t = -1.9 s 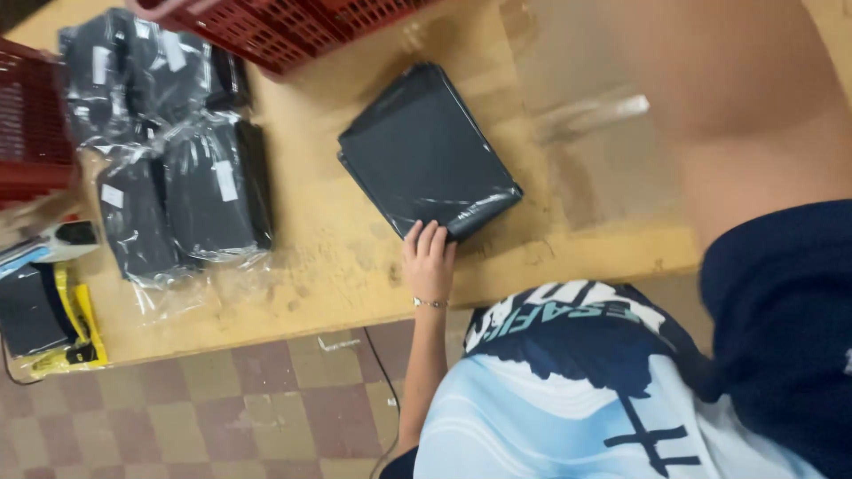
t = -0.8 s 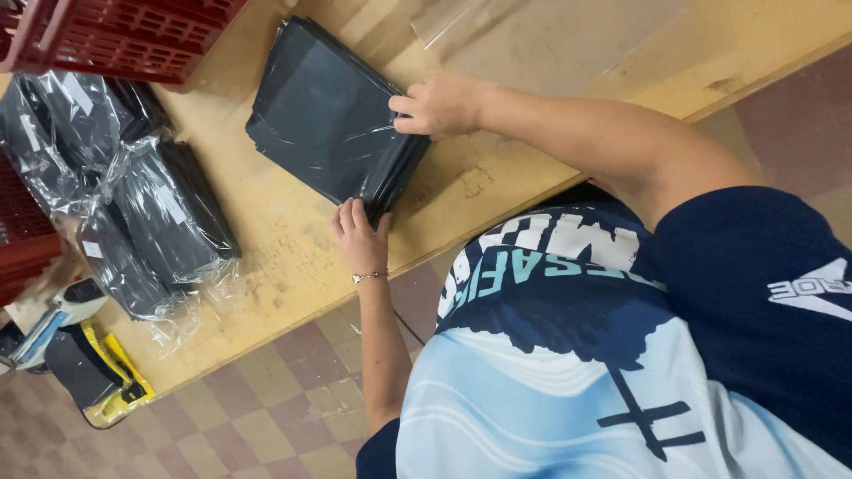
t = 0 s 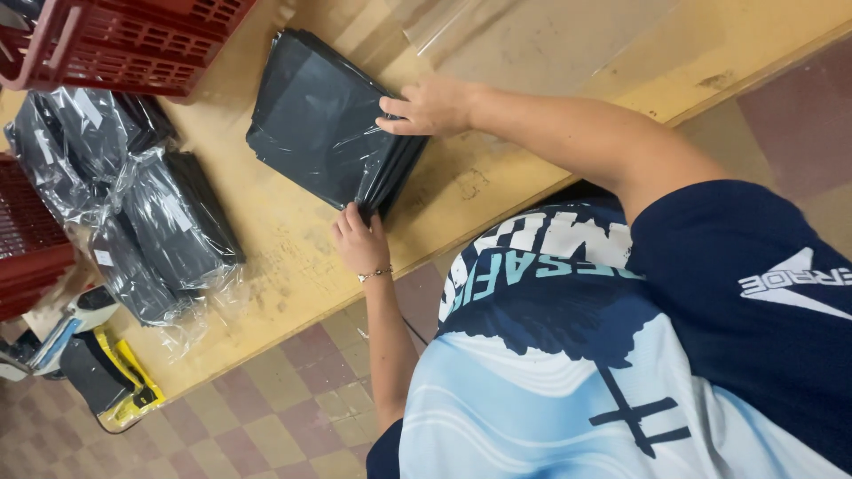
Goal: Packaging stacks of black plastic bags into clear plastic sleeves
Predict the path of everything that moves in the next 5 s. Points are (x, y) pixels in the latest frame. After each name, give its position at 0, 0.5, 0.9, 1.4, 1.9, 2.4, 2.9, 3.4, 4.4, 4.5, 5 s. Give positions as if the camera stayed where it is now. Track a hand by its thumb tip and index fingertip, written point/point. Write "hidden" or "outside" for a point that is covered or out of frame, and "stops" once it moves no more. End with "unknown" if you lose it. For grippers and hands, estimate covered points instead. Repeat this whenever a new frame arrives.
stack of black plastic bags: (335, 125) (339, 135) (346, 131) (344, 143) stops
clear plastic sleeve: (532, 40) (532, 40) (532, 40) (532, 40) (532, 40) (519, 7) (547, 12) (543, 3) (542, 37) (543, 38) (532, 38)
left hand: (373, 213)/(353, 204) (387, 234)/(359, 226) (375, 227)/(373, 225) (374, 231)/(351, 230) (411, 121)/(405, 108) (524, 100)/(502, 28) (497, 45)/(488, 23) outside outside outside outside
right hand: (418, 117)/(380, 123) (427, 150)/(407, 139) (403, 136)/(397, 102) (425, 118)/(419, 89) outside outside outside outside outside outside outside

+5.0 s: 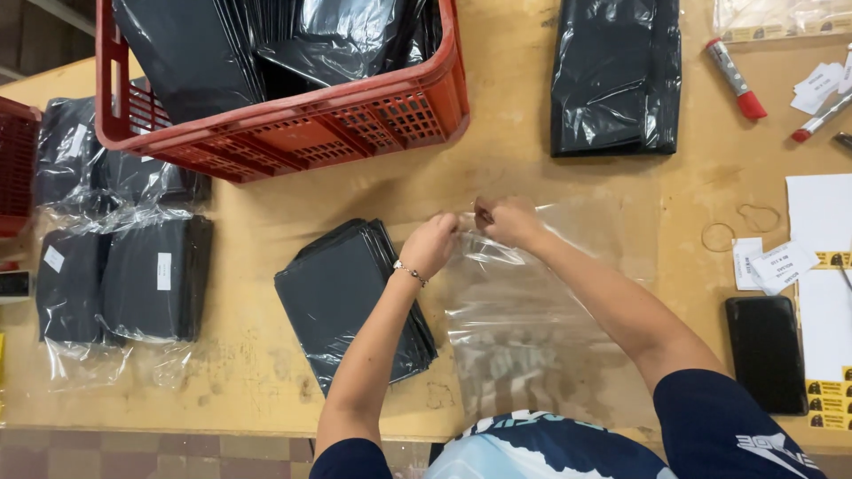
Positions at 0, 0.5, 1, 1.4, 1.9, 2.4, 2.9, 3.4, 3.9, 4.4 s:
clear plastic sleeve: (535, 326) (463, 349) (349, 285) (310, 284) (304, 302) (301, 310) (301, 307) (305, 298) (326, 282) (303, 323)
left hand: (453, 237)/(453, 230) (331, 268)/(330, 264) (254, 236)/(249, 234) (359, 336)/(354, 308) (351, 364)/(342, 346) (338, 364)/(330, 351) (343, 361)/(334, 357) (343, 363)/(335, 356) (318, 352)/(318, 352) (268, 382)/(259, 382)
right hand: (484, 227)/(484, 215) (515, 194)/(516, 193) (422, 344)/(429, 319) (370, 396)/(366, 358) (361, 352)/(364, 341) (354, 347)/(364, 344) (341, 357)/(359, 351) (369, 330)/(372, 332) (422, 286)/(432, 286) (404, 328)/(414, 332)

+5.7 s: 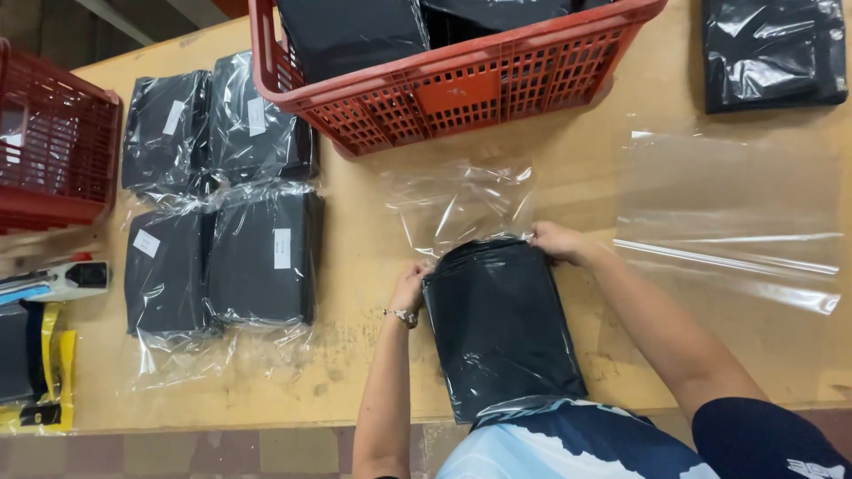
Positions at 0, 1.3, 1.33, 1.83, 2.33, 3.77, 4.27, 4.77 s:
clear plastic sleeve: (463, 216) (451, 214) (449, 214) (449, 214) (468, 269) (515, 284) stops
left hand: (437, 271)/(433, 276) (405, 282)/(412, 284) (404, 281)/(410, 283) (417, 285)/(404, 295) (423, 346)/(425, 353) (481, 402)/(481, 411) unknown
right hand: (525, 245)/(526, 247) (531, 236)/(530, 245) (531, 235)/(531, 243) (518, 240)/(532, 242) (548, 286)/(563, 296) (657, 282)/(650, 275) outside outside

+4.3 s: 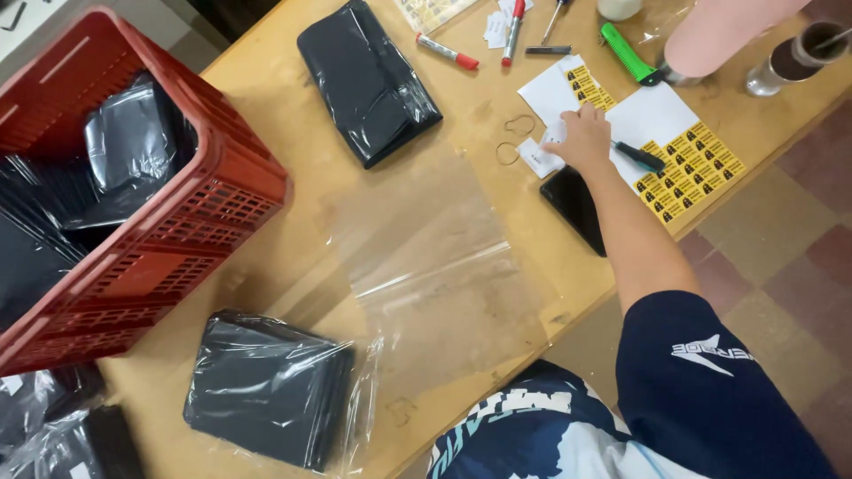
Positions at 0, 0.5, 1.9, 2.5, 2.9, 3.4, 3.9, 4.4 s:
small white paper label: (559, 137) (544, 134) (345, 402) (371, 396) (363, 389) (372, 426) (353, 419) (245, 353)
small white paper label: hidden (541, 138) (367, 381) (383, 375) (429, 301) (510, 189) stops
right hand: (541, 146)/(563, 116) (531, 132)/(537, 128) (382, 391)/(374, 374) (394, 377)/(391, 364) (429, 291)/(432, 284) (421, 306)/(421, 309) (368, 407)/(365, 406) (327, 389)/(313, 352)

